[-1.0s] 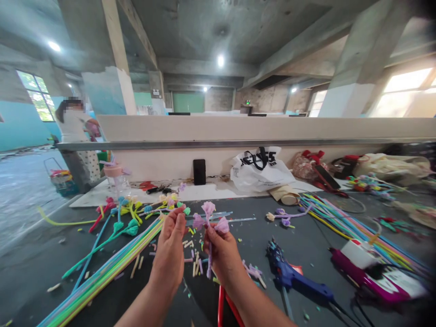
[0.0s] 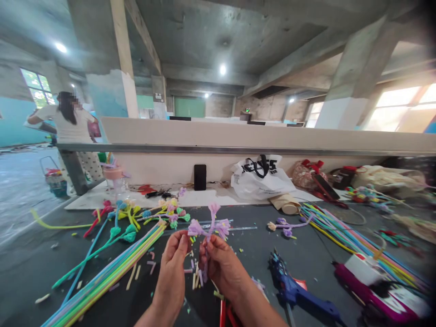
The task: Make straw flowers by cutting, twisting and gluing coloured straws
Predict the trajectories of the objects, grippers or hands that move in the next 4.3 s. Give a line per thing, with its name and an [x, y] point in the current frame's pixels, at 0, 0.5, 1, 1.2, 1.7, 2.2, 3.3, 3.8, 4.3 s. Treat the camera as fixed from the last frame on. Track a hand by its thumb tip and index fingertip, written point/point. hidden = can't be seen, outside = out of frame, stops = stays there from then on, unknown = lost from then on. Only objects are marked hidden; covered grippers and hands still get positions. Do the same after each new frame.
lilac straw flower sprig: [209, 230] [197, 234] [205, 239] [204, 239] [205, 243] [208, 246] [210, 250] [202, 238] [176, 203]
left hand: [186, 238]/[188, 233] [200, 242]/[201, 238] [205, 250]/[204, 252] [204, 250]/[203, 254] [204, 252]/[203, 253] [198, 255]/[202, 257] [201, 256]/[207, 258] [200, 248]/[199, 251] [171, 206]/[169, 205]
right hand: [208, 244]/[207, 244] [199, 248]/[197, 243] [209, 242]/[210, 243] [208, 243]/[208, 246] [226, 228]/[216, 234] [226, 229]/[220, 234] [226, 232]/[223, 239] [229, 226]/[230, 220] [227, 229]/[227, 221]

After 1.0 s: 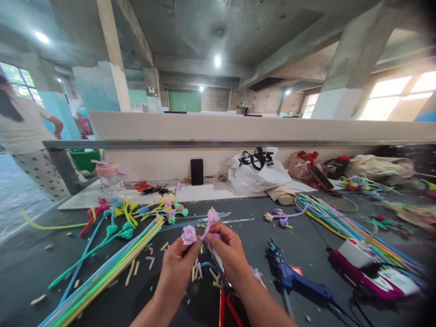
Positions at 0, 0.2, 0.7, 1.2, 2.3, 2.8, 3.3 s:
lilac straw flower sprig: [203, 233] [202, 232] [203, 236] [207, 239] [208, 243] [201, 232] [174, 198]
left hand: [203, 243]/[203, 245] [202, 243]/[202, 247] [203, 245]/[202, 246] [197, 248]/[201, 250] [200, 248]/[206, 250] [198, 241]/[198, 244] [168, 201]/[166, 200]
right hand: [207, 235]/[208, 236] [206, 236]/[207, 239] [224, 221]/[214, 227] [224, 221]/[218, 227] [224, 224]/[222, 231] [227, 218]/[228, 213] [225, 221]/[225, 214]

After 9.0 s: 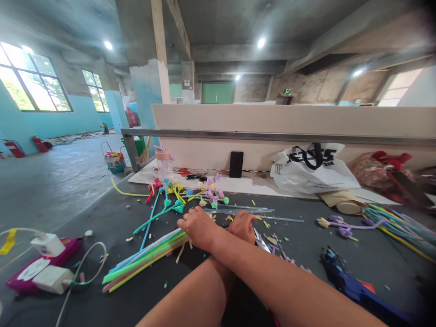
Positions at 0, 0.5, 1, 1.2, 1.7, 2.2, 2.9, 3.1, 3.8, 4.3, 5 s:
green fuzzy straw: hidden [164, 244] [201, 210] [239, 180] [278, 192] [270, 193] [264, 205] [274, 193] [271, 213] [281, 214] [286, 224]
right hand: [187, 229]/[185, 229] [201, 223]/[200, 228] [232, 202]/[228, 199] [254, 194]/[247, 195] [265, 204]/[259, 201] [267, 207]/[259, 206] [273, 207]/[273, 197] [263, 211]/[252, 206] [259, 211]/[249, 204] [254, 213]/[245, 203] [252, 214]/[245, 214]

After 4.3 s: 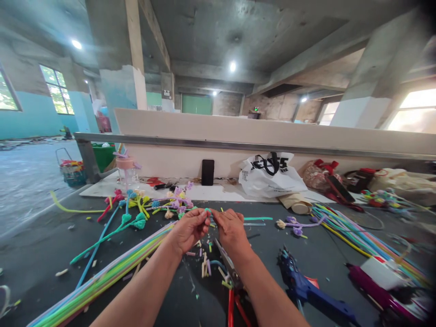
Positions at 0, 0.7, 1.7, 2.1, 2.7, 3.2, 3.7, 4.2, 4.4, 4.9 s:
green fuzzy straw: [238, 218] [243, 228] [239, 226] [237, 225] [250, 227] [249, 227] [247, 228] [244, 239] [245, 247] [250, 247]
left hand: [208, 214]/[208, 215] [210, 211]/[205, 217] [212, 216]/[211, 214] [214, 215]/[210, 220] [214, 221]/[216, 225] [213, 224]/[216, 228] [214, 215]/[212, 220] [211, 214]/[209, 214] [211, 214]/[209, 213] [214, 216]/[214, 219]
right hand: [216, 219]/[207, 210] [213, 221]/[208, 221] [219, 218]/[216, 221] [218, 219]/[215, 222] [218, 218]/[217, 223] [219, 217]/[215, 222] [215, 218]/[213, 222] [211, 219]/[210, 221] [212, 219]/[209, 220] [218, 218]/[214, 221]

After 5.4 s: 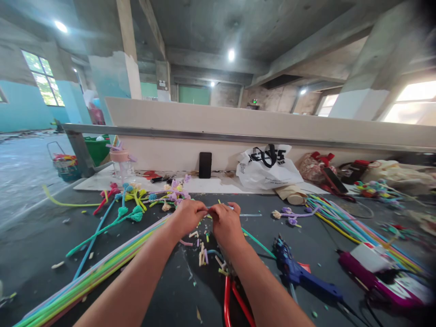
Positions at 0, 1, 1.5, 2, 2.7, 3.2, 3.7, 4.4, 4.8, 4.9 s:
green fuzzy straw: [244, 232] [241, 226] [209, 222] [224, 222] [212, 221] [210, 199] [208, 205] [220, 206] stops
left hand: [208, 214]/[210, 216] [202, 215]/[204, 218] [211, 223]/[206, 227] [204, 211]/[203, 217] [212, 223]/[208, 226] [209, 214]/[205, 219] [209, 209]/[215, 204] [221, 209]/[221, 215] [223, 211]/[224, 213] [222, 207]/[222, 211]
right hand: [214, 211]/[210, 215] [209, 220]/[204, 223] [212, 213]/[210, 217] [210, 216]/[207, 220] [213, 214]/[213, 218] [211, 215]/[209, 214] [211, 213]/[213, 218] [224, 207]/[223, 212] stops

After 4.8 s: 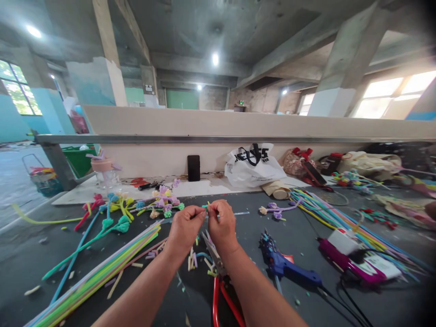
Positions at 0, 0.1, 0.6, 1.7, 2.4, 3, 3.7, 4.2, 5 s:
green fuzzy straw: [206, 207] [204, 205] [202, 204] [215, 235] [210, 217] [201, 208] [198, 202] [201, 201] [222, 210]
left hand: [208, 212]/[208, 215] [206, 208]/[206, 213] [201, 205]/[203, 208] [218, 249]/[231, 258] [199, 204]/[195, 204] [206, 212]/[202, 216] [199, 216]/[201, 216] [197, 212]/[200, 215] [205, 222]/[209, 229]
right hand: [211, 207]/[209, 214] [210, 207]/[208, 213] [207, 207]/[202, 207] [216, 205]/[213, 209] [201, 216]/[200, 219] [207, 210]/[203, 212] [197, 217]/[199, 221] [201, 211]/[202, 214] [230, 200]/[227, 200]

